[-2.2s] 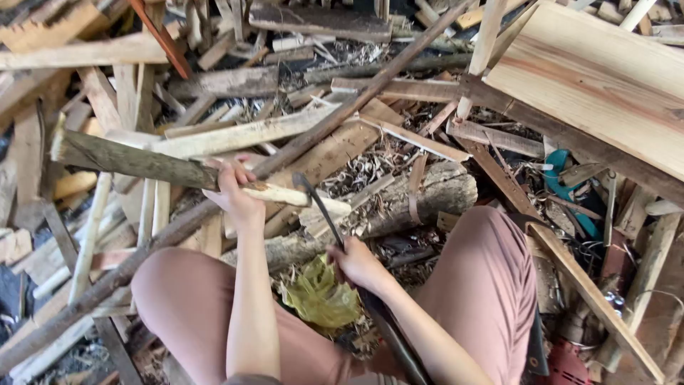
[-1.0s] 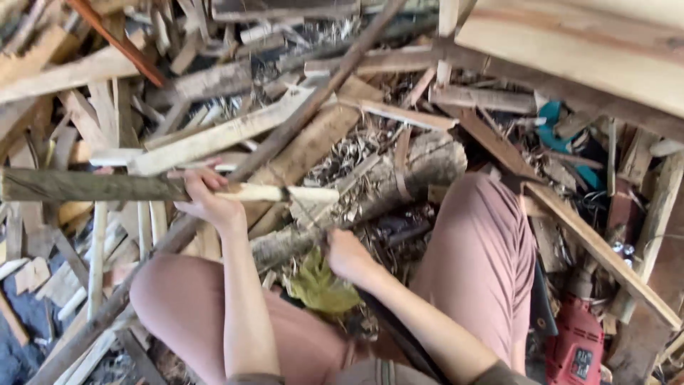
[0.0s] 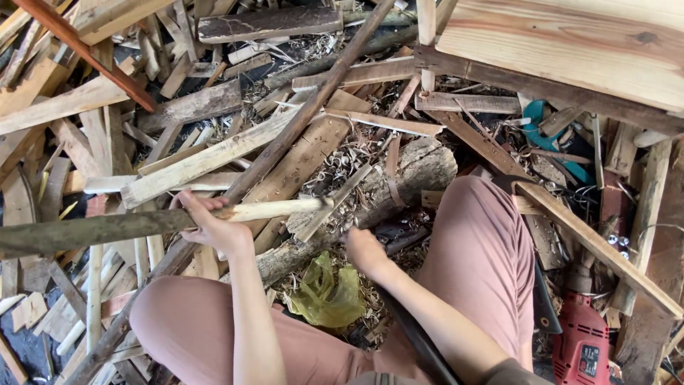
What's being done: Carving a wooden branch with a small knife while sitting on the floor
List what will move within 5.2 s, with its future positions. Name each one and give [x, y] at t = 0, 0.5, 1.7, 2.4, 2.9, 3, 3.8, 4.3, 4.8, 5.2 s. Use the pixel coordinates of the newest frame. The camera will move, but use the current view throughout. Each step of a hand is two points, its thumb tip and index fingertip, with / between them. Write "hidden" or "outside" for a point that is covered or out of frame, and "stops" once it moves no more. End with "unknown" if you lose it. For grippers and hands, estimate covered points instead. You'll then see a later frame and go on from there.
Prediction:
partly peeled wooden branch: [176, 220] [181, 223] [180, 218] [178, 218] [183, 215] [182, 217] [176, 216] [187, 222] [185, 232] [186, 228]
hooked knife with long dark handle: [374, 273] [349, 288] [354, 286] [369, 278] [367, 279] [386, 273] [362, 274] [364, 277] [389, 273] [370, 273]
left hand: [178, 192]/[180, 202] [185, 193]/[194, 189] [209, 194]/[202, 196] [206, 196]/[200, 195] [205, 196]/[202, 196] [205, 194]/[204, 197] [208, 192]/[207, 196] [216, 196]/[216, 206] [219, 200]/[228, 206] [219, 201]/[234, 209]
right hand: [352, 246]/[354, 248] [326, 276]/[328, 277] [326, 267]/[331, 269] [340, 257]/[345, 262] [341, 259]/[347, 262] [359, 252]/[364, 252] [331, 249]/[339, 264] [332, 259]/[339, 266] [357, 248]/[367, 253] [338, 248]/[348, 266]

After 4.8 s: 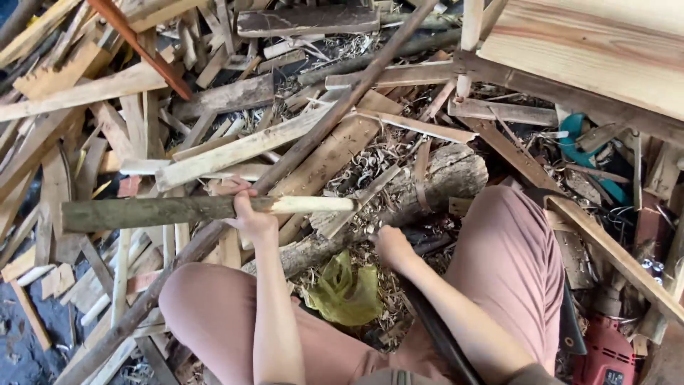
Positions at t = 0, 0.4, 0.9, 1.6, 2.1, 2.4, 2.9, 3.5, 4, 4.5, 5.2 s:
partly peeled wooden branch: [212, 209] [214, 205] [214, 199] [220, 190] [230, 195] [226, 204] [224, 208] [237, 244] [245, 248] [212, 221] [241, 180]
hooked knife with long dark handle: [400, 271] [383, 269] [387, 267] [393, 270] [402, 266] [405, 263] [411, 259] [406, 267] [421, 256] [435, 255] [435, 257]
left hand: [246, 182]/[253, 188] [248, 182]/[260, 191] [249, 176]/[260, 188] [258, 172]/[248, 177] [263, 180]/[239, 186] [256, 186]/[239, 194] [261, 192]/[245, 188] [164, 245]/[166, 246] [171, 236]/[176, 231] [206, 197]/[212, 201] [270, 167]/[277, 182]
right hand: [371, 242]/[380, 249] [353, 241]/[361, 259] [350, 244]/[361, 247] [363, 245]/[368, 261] [382, 244]/[387, 246] [383, 238]/[391, 241] [387, 231]/[394, 241] [383, 236]/[396, 244] [398, 236]/[394, 240] [411, 228]/[420, 213] [409, 222]/[406, 199]

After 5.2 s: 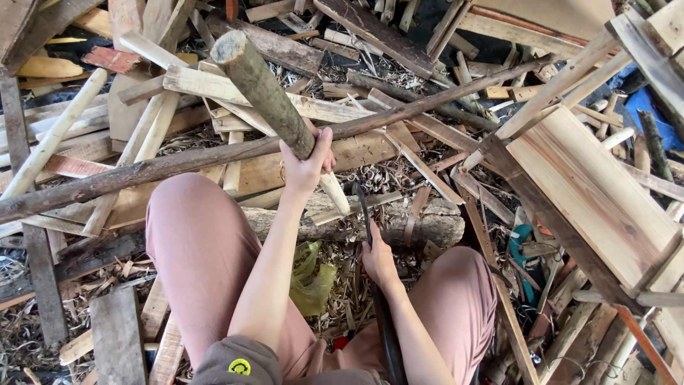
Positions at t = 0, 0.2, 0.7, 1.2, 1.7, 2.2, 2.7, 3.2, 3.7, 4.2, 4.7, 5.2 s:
partly peeled wooden branch: [291, 126] [303, 119] [311, 127] [346, 139] [319, 128] [287, 121] [264, 127] [267, 130] [267, 134] [264, 144] [265, 147] [270, 141]
hooked knife with long dark handle: [378, 280] [381, 281] [390, 283] [386, 286] [376, 282] [364, 269] [356, 259] [356, 263] [371, 274] [371, 274] [361, 269] [373, 272]
left hand: [327, 130]/[324, 147] [339, 125]/[336, 144] [346, 128]/[342, 146] [377, 142]/[371, 156] [353, 135]/[352, 137] [328, 131]/[322, 137] [307, 130]/[307, 144] [316, 137]/[310, 149] [306, 130]/[307, 145] [302, 137]/[302, 152] [302, 146]/[299, 153] [305, 130]/[305, 149]
right hand: [370, 241]/[373, 221] [372, 242]/[382, 214] [382, 250]/[389, 222] [376, 251]/[383, 219] [369, 255]/[373, 224] [356, 241]/[358, 212] [347, 248]/[348, 207] [346, 251]/[348, 207] [359, 247]/[359, 213] [367, 249]/[369, 218] [354, 262]/[355, 218] [365, 252]/[367, 219]

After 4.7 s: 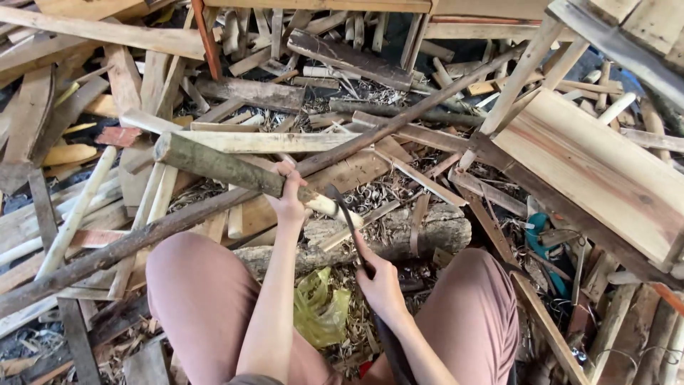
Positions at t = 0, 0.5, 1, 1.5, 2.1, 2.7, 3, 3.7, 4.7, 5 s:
partly peeled wooden branch: [262, 182] [266, 175] [285, 180] [289, 182] [289, 178] [284, 176] [291, 172] [269, 152] stops
hooked knife with long dark handle: [372, 283] [387, 284] [407, 285] [407, 285] [414, 289] [413, 295] [402, 289] [387, 291] [373, 282] [383, 284]
left hand: [296, 175]/[295, 181] [297, 160]/[300, 177] [320, 168]/[323, 182] [324, 171]/[330, 182] [324, 167]/[327, 182] [317, 161]/[323, 177] [330, 163]/[331, 176] [297, 147]/[298, 156] [295, 144]/[297, 153] [290, 146]/[292, 154]
right hand: [364, 277]/[359, 234] [376, 264]/[373, 232] [395, 261]/[395, 230] [399, 261]/[397, 231] [405, 265]/[404, 233] [404, 274]/[402, 238] [388, 267]/[385, 227] [377, 261]/[373, 232] [359, 262]/[355, 225] [371, 264]/[368, 229]

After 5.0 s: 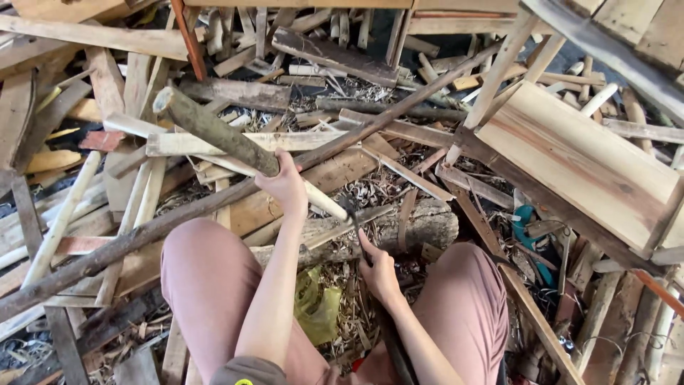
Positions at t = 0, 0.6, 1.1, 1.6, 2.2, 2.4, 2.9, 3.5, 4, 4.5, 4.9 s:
partly peeled wooden branch: [256, 157] [253, 158] [249, 166] [251, 174] [252, 175] [245, 171] [239, 190] [239, 223] [202, 198] [239, 177] [258, 170]
short thin wooden slat: [348, 226] [348, 226] [348, 226] [348, 226] [348, 226] [348, 226] [348, 226] [348, 226] [348, 226] [348, 226] [353, 212]
left hand: [279, 147]/[280, 156] [278, 151]/[276, 155] [277, 157]/[277, 169] [274, 160]/[280, 180] [287, 170]/[281, 185] [286, 174]/[281, 184] [272, 181]/[272, 197] [162, 204]/[173, 216] [234, 176]/[238, 193] [274, 165]/[274, 176] [297, 162]/[298, 165]
right hand: [364, 266]/[360, 230] [368, 268]/[362, 234] [348, 269]/[344, 232] [355, 271]/[351, 235] [364, 258]/[369, 262] [360, 266]/[365, 272] [367, 245]/[359, 256] [368, 252]/[365, 260] [361, 249]/[357, 254] [356, 249]/[353, 253] [362, 252]/[366, 256]

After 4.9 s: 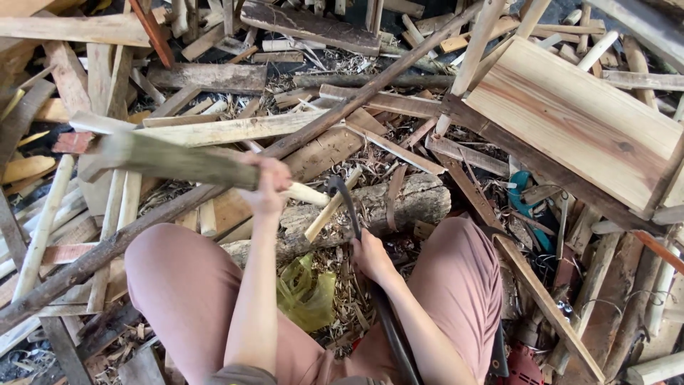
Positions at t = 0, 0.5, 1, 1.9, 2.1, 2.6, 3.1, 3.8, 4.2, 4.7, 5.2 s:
partly peeled wooden branch: [224, 171] [203, 180] [229, 159] [213, 171] [209, 173] [207, 174] [209, 204] [214, 184] [188, 194] [204, 186] [180, 192]
hooked knife with long dark handle: [371, 273] [369, 274] [361, 275] [357, 278] [355, 281] [356, 285] [366, 270] [371, 272] [375, 271] stops
left hand: [266, 157]/[267, 160] [248, 164]/[251, 179] [286, 157]/[285, 172] [255, 157]/[260, 183] [245, 159]/[250, 183] [246, 158]/[250, 181] [253, 175]/[259, 192] [263, 173]/[266, 188] [237, 173]/[243, 189] [241, 171]/[244, 188] [223, 170]/[226, 187]
right hand: [349, 241]/[354, 244] [354, 241]/[352, 246] [344, 244]/[344, 247] [337, 242]/[339, 237] [341, 253]/[341, 241] [336, 258]/[334, 244] [353, 240]/[352, 241] [361, 242]/[362, 241] [362, 243]/[364, 240] [364, 252]/[367, 248] [366, 254]/[370, 252]

